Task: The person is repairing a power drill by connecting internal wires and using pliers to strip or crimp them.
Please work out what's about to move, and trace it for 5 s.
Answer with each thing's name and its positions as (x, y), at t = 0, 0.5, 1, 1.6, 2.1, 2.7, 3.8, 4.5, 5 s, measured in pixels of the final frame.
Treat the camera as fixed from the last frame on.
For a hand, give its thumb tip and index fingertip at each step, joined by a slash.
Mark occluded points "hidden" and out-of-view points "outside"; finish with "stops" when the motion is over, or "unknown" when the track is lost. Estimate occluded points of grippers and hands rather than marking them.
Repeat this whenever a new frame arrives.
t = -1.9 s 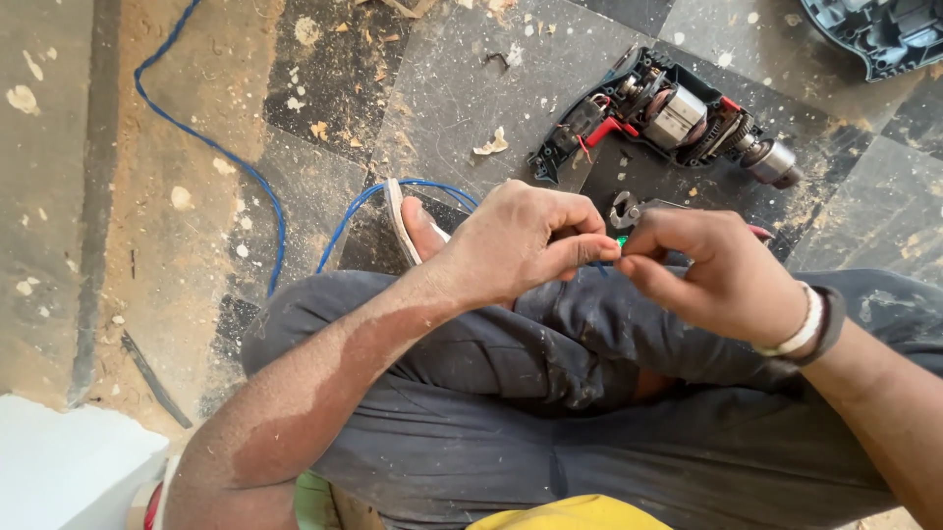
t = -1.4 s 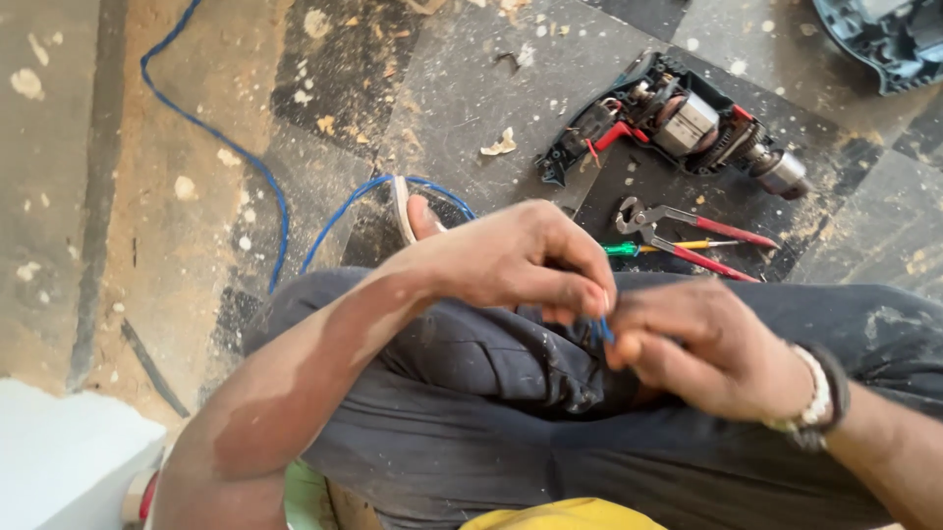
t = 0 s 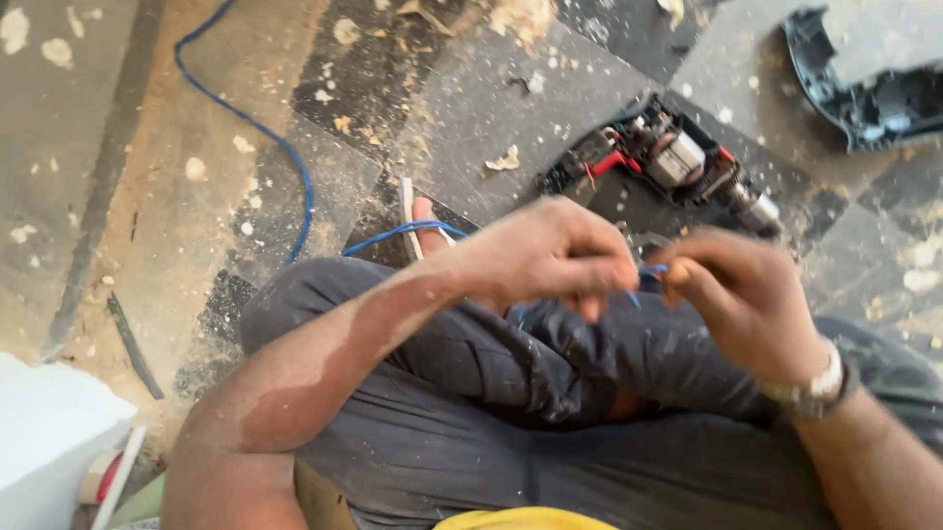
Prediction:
blue electrical wire: (420, 225) (477, 184) (449, 180) (467, 169) (461, 174) (444, 183) (446, 174) (461, 166) (459, 172)
red-handled pincer pliers: (683, 261) (687, 267) (719, 219) (729, 233) (778, 203) (785, 207) (733, 215) (720, 221) (724, 230)
left hand: (628, 280)/(626, 294) (637, 249)/(645, 261) (622, 223)/(633, 230) (638, 237)/(650, 220) (635, 218)/(639, 218) (611, 209)/(618, 225) (630, 203)/(646, 220) (643, 234)/(644, 212) (641, 240)/(635, 240)
right hand: (678, 265)/(669, 265) (675, 270)/(679, 235) (670, 259)/(667, 226) (662, 239)/(655, 232) (711, 213)/(713, 191) (722, 223)/(720, 189) (675, 243)/(672, 223) (661, 244)/(661, 227) (667, 249)/(669, 224)

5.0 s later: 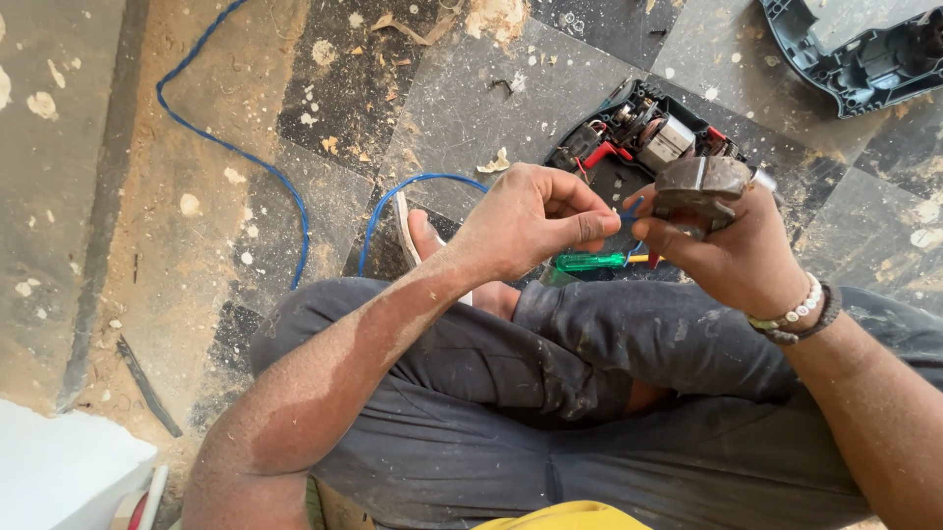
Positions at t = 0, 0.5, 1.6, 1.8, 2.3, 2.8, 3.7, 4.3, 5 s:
blue electrical wire: (424, 177) (422, 181) (430, 181) (430, 179) (393, 164) (391, 156) (373, 133) (372, 137) (394, 169)
red-handled pincer pliers: (693, 203) (697, 208) (697, 189) (698, 193) (709, 228) (676, 221) (674, 229) (668, 235) (656, 228)
left hand: (610, 223)/(606, 224) (604, 225)/(608, 234) (604, 215)/(608, 235) (608, 226)/(613, 242) (590, 235)/(588, 233) (585, 251)/(576, 246) (583, 251)/(556, 246) (582, 259)/(564, 251) (587, 231)/(579, 228)
right hand: (639, 229)/(638, 204) (641, 234)/(641, 208) (641, 224)/(647, 180) (645, 219)/(651, 184) (691, 256)/(644, 233) (691, 250)/(653, 157) (694, 243)/(623, 184) (693, 238)/(632, 191) (651, 240)/(637, 189)

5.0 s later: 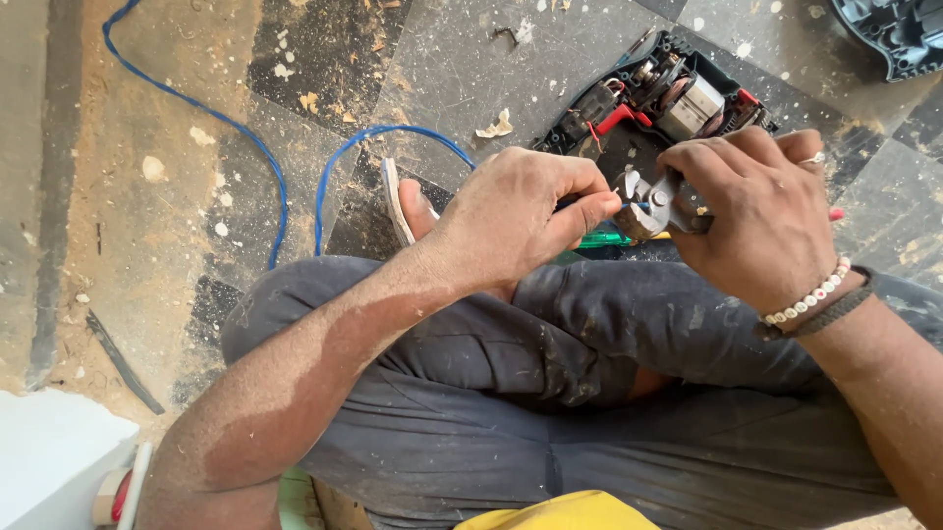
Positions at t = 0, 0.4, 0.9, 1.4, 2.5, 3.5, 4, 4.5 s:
blue electrical wire: (390, 128) (398, 139) (400, 151) (395, 151) (383, 129) (396, 124) (426, 110) (425, 146)
red-handled pincer pliers: (690, 203) (692, 215) (703, 195) (734, 191) (683, 207) (686, 244) stops
left hand: (616, 208)/(605, 203) (624, 207)/(603, 213) (621, 191)/(596, 229) (617, 186)/(599, 237) (603, 191)/(589, 192) (599, 166)/(590, 166) (641, 217)/(629, 200) (639, 207)/(633, 216)
right hand: (681, 217)/(672, 158) (662, 221)/(683, 181) (696, 178)/(685, 149) (686, 173)/(700, 158) (638, 240)/(645, 171) (633, 217)/(627, 180) (660, 214)/(641, 212) (666, 216)/(647, 216)

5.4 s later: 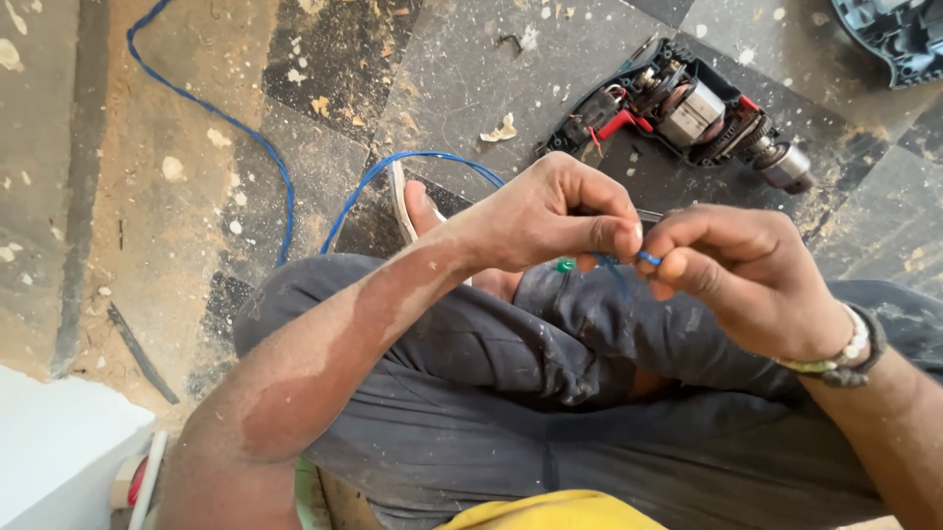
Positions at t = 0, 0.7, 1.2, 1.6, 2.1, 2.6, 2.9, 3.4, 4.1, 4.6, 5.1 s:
blue electrical wire: (413, 153) (404, 107) (436, 149) (399, 153) (430, 134) (438, 121) (436, 161) (425, 140) (412, 131) (433, 163) (409, 118)
left hand: (632, 243)/(630, 253) (641, 208)/(615, 205) (635, 228)/(635, 237) (626, 229)/(596, 223) (640, 256)/(633, 242) (638, 251)/(628, 237) (645, 228)/(620, 254) (650, 263)/(639, 244) (638, 312)/(617, 274) (638, 249)/(620, 247) (630, 301)/(606, 255)
right hand: (673, 262)/(654, 262) (647, 218)/(667, 226) (675, 233)/(662, 254) (638, 253)/(651, 255) (659, 266)/(679, 249) (665, 254)/(693, 236) (676, 228)/(685, 224) (718, 254)/(699, 297) (671, 314)/(707, 354) (673, 268)/(690, 243) (725, 296)/(722, 343)

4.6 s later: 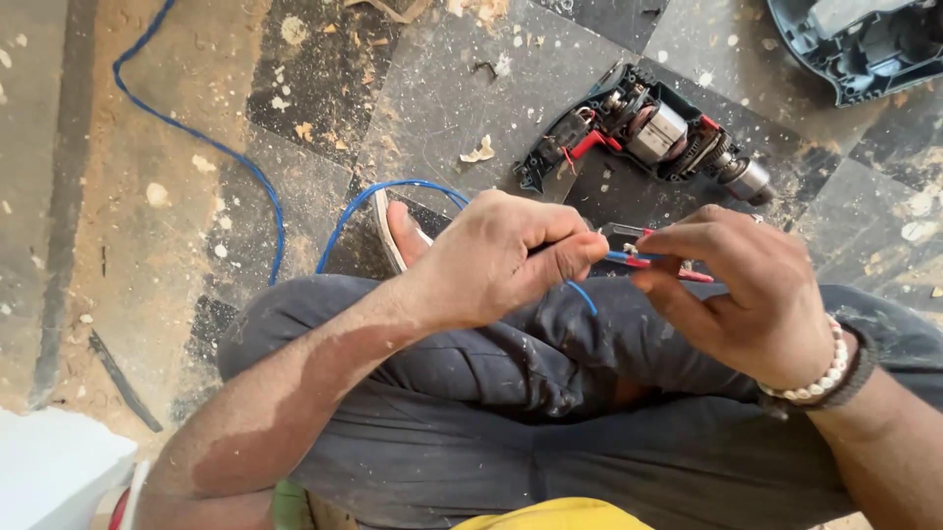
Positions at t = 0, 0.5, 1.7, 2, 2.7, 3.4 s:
blue electrical wire: (398, 184) (376, 138) (420, 172) (422, 171) (409, 170) (413, 176)
left hand: (602, 260)/(588, 257) (595, 312)/(572, 266) (591, 223)/(592, 220) (591, 222)/(596, 218) (598, 228)/(599, 227) (595, 225)/(596, 226)
right hand: (641, 275)/(656, 251) (698, 299)/(699, 345) (650, 225)/(648, 214) (620, 232)/(623, 219) (623, 227)/(628, 215) (625, 228)/(632, 210)

